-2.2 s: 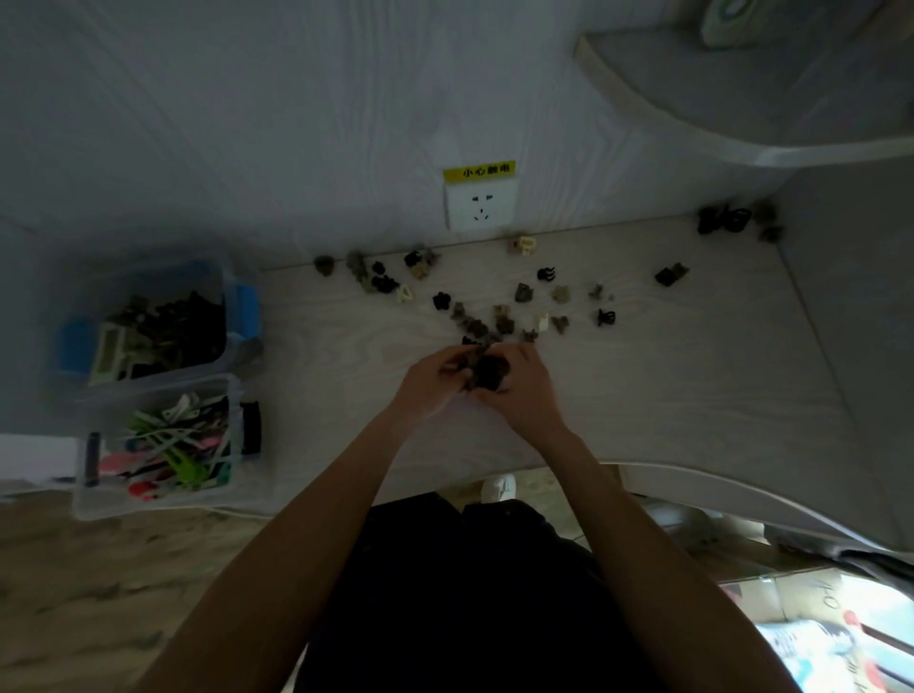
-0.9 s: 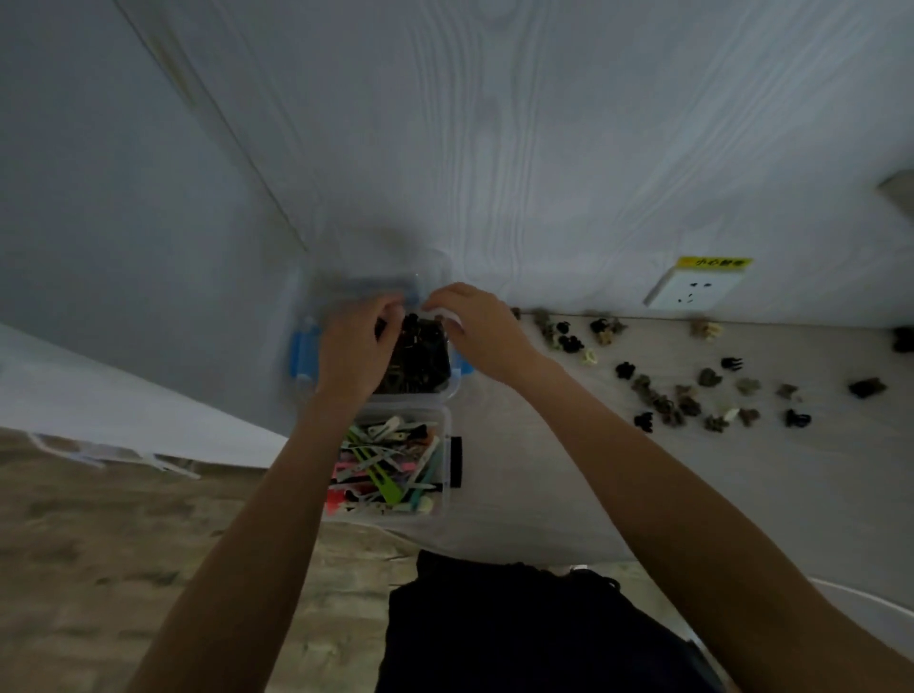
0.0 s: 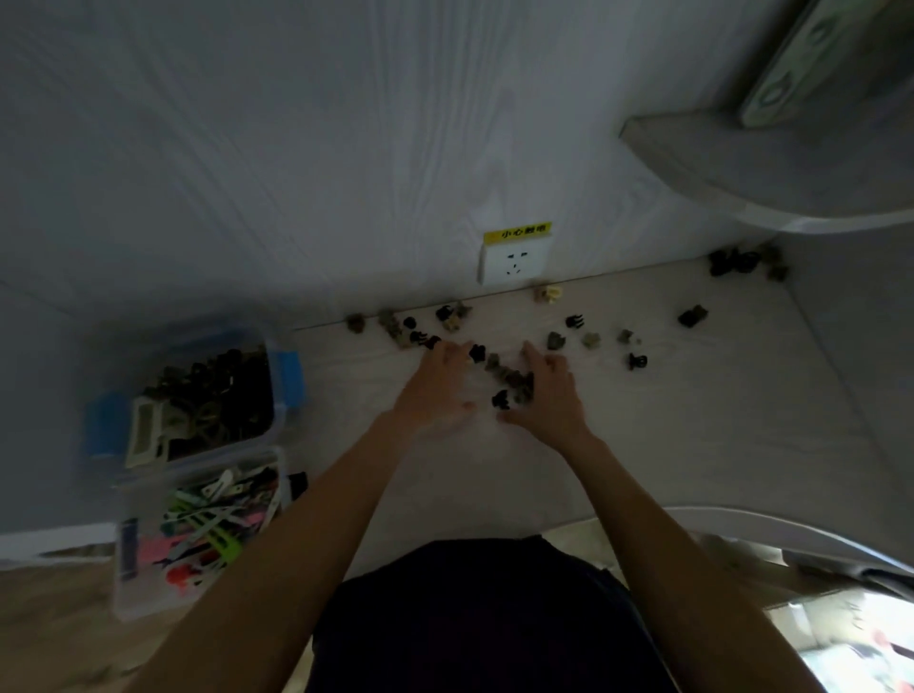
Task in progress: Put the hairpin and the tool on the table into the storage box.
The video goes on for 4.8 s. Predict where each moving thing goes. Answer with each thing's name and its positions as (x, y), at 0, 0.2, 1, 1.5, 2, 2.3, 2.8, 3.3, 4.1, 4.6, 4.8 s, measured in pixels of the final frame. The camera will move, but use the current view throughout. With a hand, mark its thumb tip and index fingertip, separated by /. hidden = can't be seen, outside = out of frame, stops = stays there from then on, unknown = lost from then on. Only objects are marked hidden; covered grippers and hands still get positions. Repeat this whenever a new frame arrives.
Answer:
bunch of small hair claw clips: (506, 379) (492, 375) (474, 388) (228, 366) (177, 390) hidden hidden hidden hidden hidden hidden
bunch of small hair claw clips: (416, 327) (416, 327) (416, 327) (416, 327) (416, 327) (416, 327) (416, 330) (417, 340) (234, 366) (153, 406) hidden
left hand: (477, 405)/(468, 340) (486, 400)/(476, 339) (463, 403)/(465, 372) (216, 369)/(215, 349) (178, 409)/(169, 388) (270, 353)/(277, 333) (411, 358)/(375, 312) (417, 342)/(413, 327) (247, 372)/(223, 346) (163, 436)/(143, 404) (145, 437)/(136, 408)
right hand: (496, 412)/(527, 346) (486, 398)/(504, 360) (469, 407)/(482, 372) (225, 394)/(233, 340) (194, 386)/(171, 361) (359, 338)/(344, 326) (433, 362)/(442, 299) (413, 359)/(425, 329) (247, 380)/(234, 340) (161, 389)/(136, 366) (135, 400)/(114, 375)

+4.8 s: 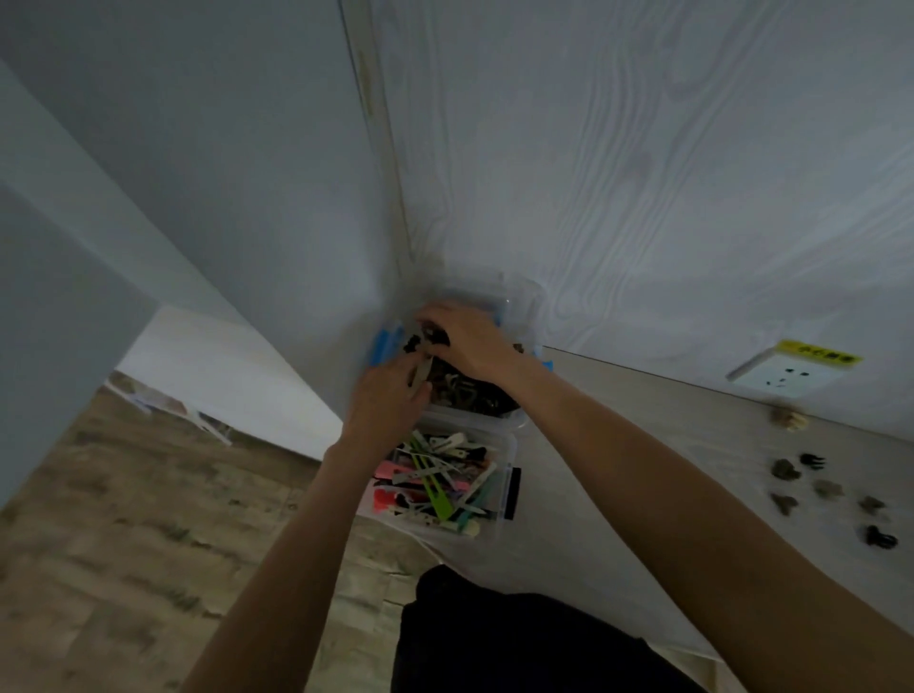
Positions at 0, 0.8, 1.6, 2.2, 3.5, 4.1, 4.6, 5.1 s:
bunch of small hair claw clips: (825, 484) (825, 484) (826, 491) (829, 504) (778, 504) (509, 359) (458, 359) hidden
left hand: (428, 375)/(425, 350) (709, 485)/(725, 427) (829, 476)/(825, 434) (817, 540)/(837, 458) (788, 513)/(789, 491) (502, 358)/(498, 344) (432, 377)/(434, 360) (462, 382)/(460, 366)
right hand: (428, 343)/(418, 317) (779, 528)/(792, 503) (866, 529)/(873, 498) (826, 538)/(865, 490) (779, 513)/(790, 491) (501, 374)/(506, 349) (508, 348)/(494, 317) (514, 407)/(518, 405)

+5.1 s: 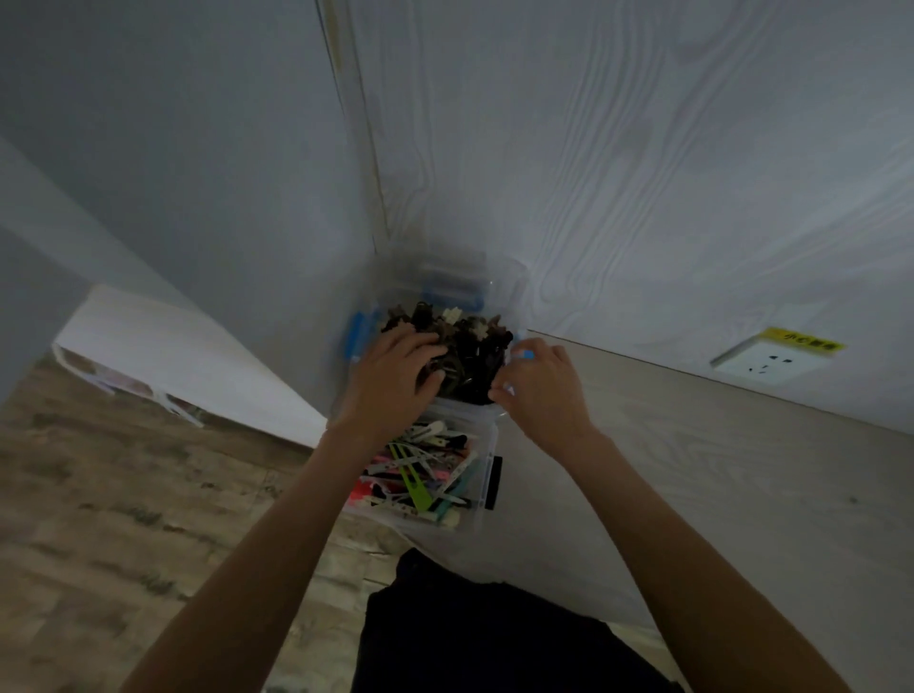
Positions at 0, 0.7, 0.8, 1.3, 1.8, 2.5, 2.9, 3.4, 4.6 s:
bunch of black hair clips: outside outside outside outside outside outside outside outside (422, 324)
bunch of brown hair clips: outside outside outside outside outside outside outside outside (498, 343)
left hand: (442, 369)/(439, 351) (433, 364)/(441, 323) (435, 365)/(442, 325) (439, 345)/(436, 323) (790, 476)/(788, 464) outside outside outside (426, 336)/(436, 301)
right hand: (496, 394)/(499, 392) (454, 389)/(462, 319) (466, 385)/(473, 315) (463, 369)/(477, 325) (846, 532)/(826, 516) outside outside outside (491, 342)/(499, 331)

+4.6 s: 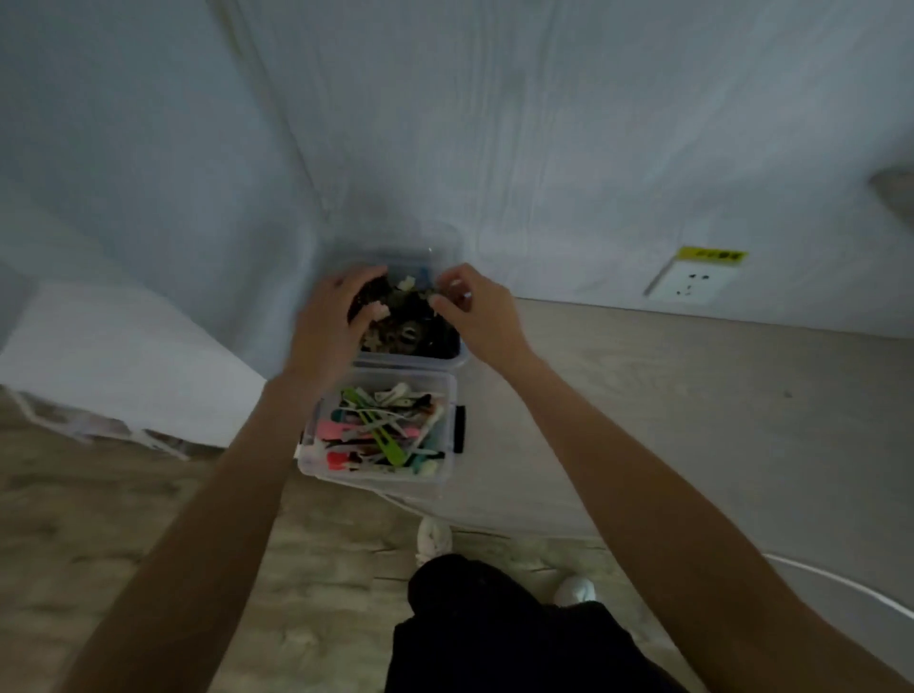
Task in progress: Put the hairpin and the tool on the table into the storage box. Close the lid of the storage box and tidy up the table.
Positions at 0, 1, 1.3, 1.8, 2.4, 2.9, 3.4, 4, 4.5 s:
clear box with blue latches: (403, 321) (405, 326) (418, 326) (417, 324) (426, 328) (426, 328) (426, 328) (426, 328) (426, 317)
clear lid with blue handle: (397, 254) (397, 254) (397, 254) (397, 254) (393, 241) (416, 270) (426, 306) stops
left hand: (375, 303)/(379, 269) (383, 318)/(375, 277) (367, 291)/(381, 275) (386, 280)/(389, 275) (351, 267)/(339, 220) (360, 265)/(368, 254) (366, 321)/(351, 300) (366, 315)/(353, 294) (370, 311)/(351, 298)
right hand: (434, 296)/(441, 287) (416, 318)/(418, 290) (452, 335)/(442, 328) (448, 321)/(443, 316) (475, 267)/(458, 251) (480, 282)/(477, 267) (483, 329)/(485, 316) (487, 318)/(494, 286) (489, 313)/(509, 299)

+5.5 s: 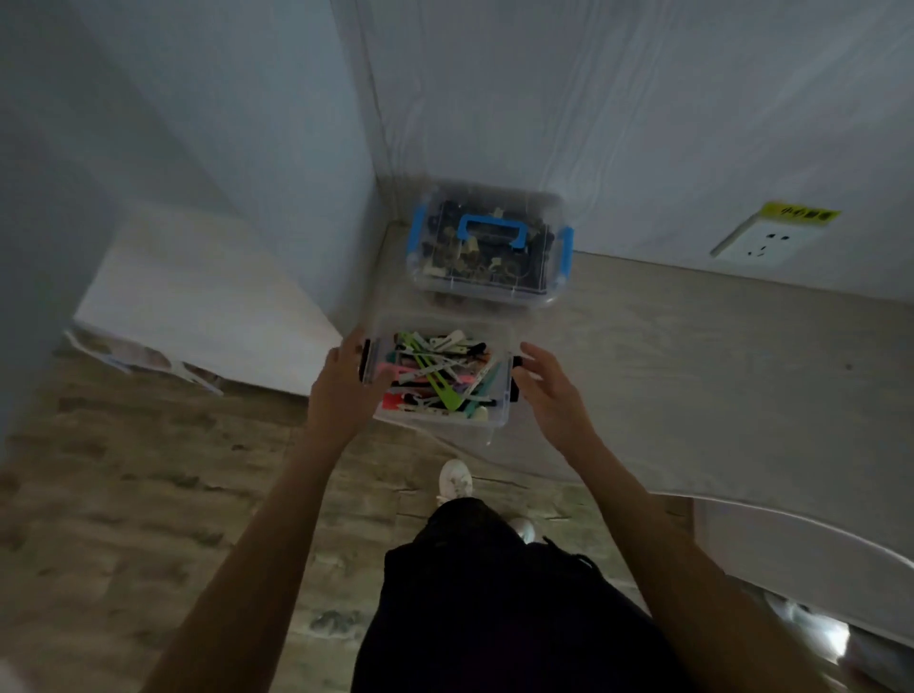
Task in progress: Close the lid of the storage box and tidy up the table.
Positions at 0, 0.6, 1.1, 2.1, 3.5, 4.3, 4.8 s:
clear box of colorful clips with black latches: (440, 376) (410, 374) (452, 357) (515, 379) (533, 382) (510, 243) (494, 208)
clear lid with white sticker: hidden (475, 435) (514, 430) (523, 362) (535, 367) (514, 216) (497, 188)
left hand: (391, 362)/(362, 326) (334, 384)/(330, 349) (380, 353)/(374, 320) (463, 338)/(459, 329) (473, 370)/(481, 355) (463, 240)/(432, 176) (448, 229)/(411, 191)
right hand: (518, 367)/(517, 344) (489, 442)/(500, 385) (533, 459)/(561, 379) (539, 424)/(545, 338) (597, 398)/(609, 365) (591, 284)/(596, 244) (564, 227)/(571, 209)

